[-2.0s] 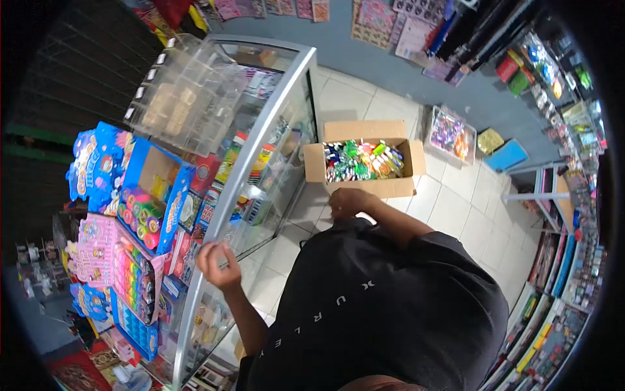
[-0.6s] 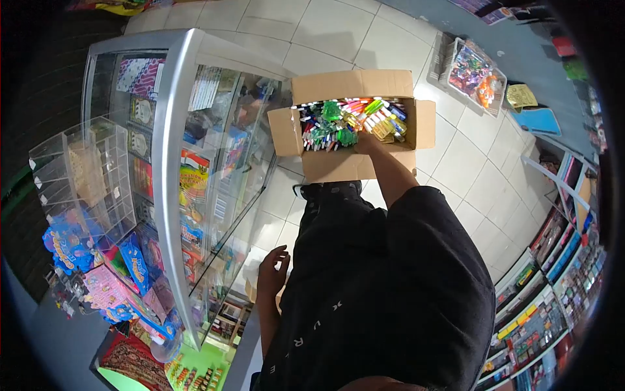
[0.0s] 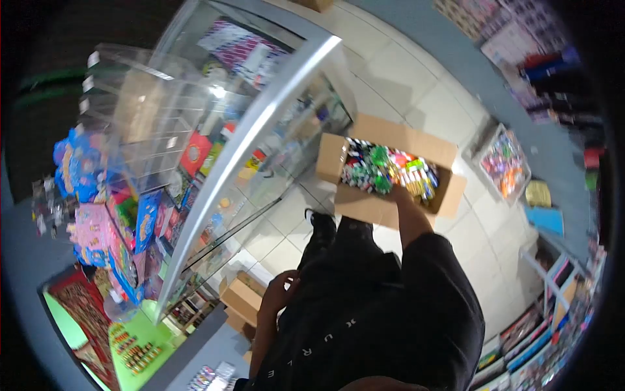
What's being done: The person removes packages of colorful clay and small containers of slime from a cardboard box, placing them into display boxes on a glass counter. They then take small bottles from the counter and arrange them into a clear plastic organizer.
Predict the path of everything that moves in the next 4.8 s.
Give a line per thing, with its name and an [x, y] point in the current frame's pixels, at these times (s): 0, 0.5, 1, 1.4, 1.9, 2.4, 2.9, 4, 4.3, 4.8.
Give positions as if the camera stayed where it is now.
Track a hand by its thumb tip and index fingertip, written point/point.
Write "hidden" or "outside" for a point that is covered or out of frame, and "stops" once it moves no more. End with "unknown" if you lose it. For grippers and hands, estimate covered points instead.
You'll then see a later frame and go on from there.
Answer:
small green slime container: hidden hidden [200, 257] [147, 299] [146, 300] [132, 290] [125, 275] [119, 272] [118, 280] [140, 277]
left hand: [299, 281]/[297, 273] [292, 271]/[291, 261] [220, 265]/[223, 252] [158, 291]/[168, 293] [155, 296]/[163, 295] [144, 288]/[154, 286] [139, 275]/[148, 274] [132, 268]/[141, 263] [131, 273]/[140, 268] [159, 268]/[160, 267]
right hand: [379, 195]/[392, 186] [392, 189]/[404, 190] [220, 245]/[206, 234] [159, 300]/[149, 286] [157, 297]/[161, 296] [146, 290]/[150, 290] [142, 271]/[149, 273] [135, 266]/[139, 262] [137, 277]/[134, 271] [157, 274]/[139, 265]

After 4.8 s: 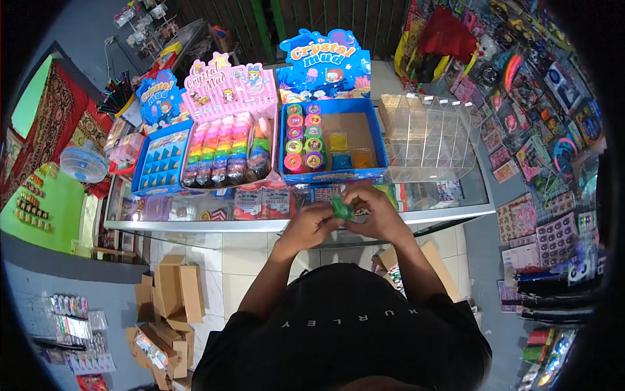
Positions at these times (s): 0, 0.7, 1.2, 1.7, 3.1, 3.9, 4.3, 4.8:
small green slime container: [341, 208] hidden hidden [361, 142] stops
left hand: [338, 218]/[333, 218] [306, 198]/[311, 208] [307, 199]/[311, 208] [309, 201]/[309, 213] [372, 276]/[363, 279] [406, 331]/[398, 331] [407, 329]/[394, 332] [398, 317]/[391, 316]
right hand: [345, 222]/[347, 200] [359, 130]/[355, 126] [358, 135]/[352, 127] [328, 224]/[327, 215] [403, 303]/[403, 299] [423, 332]/[423, 331] [419, 325]/[418, 324] [411, 316]/[411, 315]

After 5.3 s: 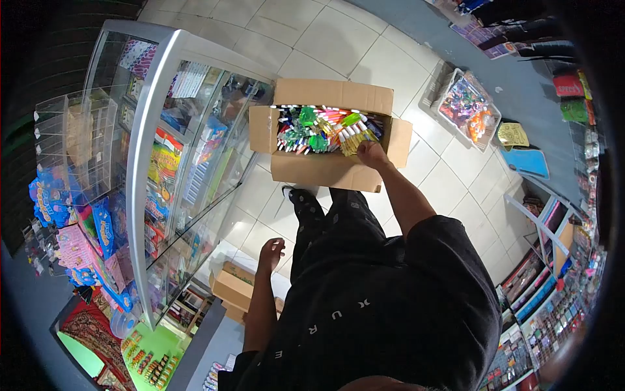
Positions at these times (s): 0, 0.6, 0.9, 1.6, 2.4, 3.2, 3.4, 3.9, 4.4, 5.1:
small yellow bottles with white caps: [355, 139] [352, 140] [348, 140] [351, 143] [350, 137] [289, 182] [252, 217] [220, 235] [181, 256] [171, 264]
left hand: [283, 241]/[282, 241] [289, 243]/[289, 242] [290, 249]/[291, 248] [293, 247]/[293, 246] [295, 256]/[296, 256] [282, 231]/[277, 221] [264, 232]/[259, 223] [229, 247]/[221, 235] [190, 265]/[182, 253] [180, 266]/[176, 260]
right hand: [358, 152]/[360, 150] [363, 141]/[361, 131] [355, 143]/[354, 127] [357, 143]/[358, 134] [353, 144]/[360, 130] [279, 195]/[279, 178] [251, 231]/[250, 215] [220, 253]/[215, 234] [180, 273]/[173, 260] [154, 268]/[158, 263]

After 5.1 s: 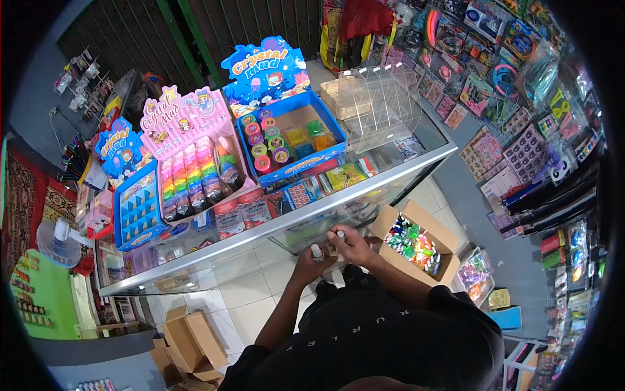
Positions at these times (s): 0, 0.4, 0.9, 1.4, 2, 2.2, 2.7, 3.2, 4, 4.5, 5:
small yellow bottles with white caps: [318, 252] [328, 239] [337, 205] [321, 191] [322, 190] stops
clear plastic organizer: [374, 107] [374, 107] [374, 107] [379, 105] [405, 104] [414, 95] [412, 91] stops
beige woven basket: [345, 98] [345, 98] [345, 98] [345, 98] [345, 98] [345, 98] [345, 98] [345, 98] [350, 108] [360, 123] [369, 132]
left hand: [334, 259]/[327, 253] [351, 247]/[339, 238] [354, 211]/[339, 210] [337, 190]/[325, 193] [336, 192]/[327, 194] [338, 190]/[328, 192] [337, 189]/[328, 192] [339, 190]/[330, 193] stops
right hand: [329, 237]/[329, 238] [341, 225]/[337, 231] [387, 174]/[387, 160] [386, 140]/[384, 126] [407, 137]/[408, 128] [418, 125]/[419, 116] [414, 119]/[416, 110] [415, 120]/[417, 106] [351, 125]/[349, 121] [361, 146]/[360, 141] [370, 158]/[369, 151]

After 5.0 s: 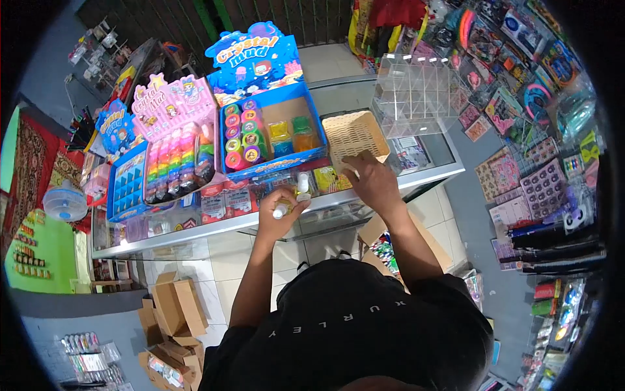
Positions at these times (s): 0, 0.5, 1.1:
clear plastic organizer: [416, 95] [417, 97] [404, 81]
right hand: [346, 171]/[348, 162] [418, 86]/[429, 81] [402, 67]/[408, 72]

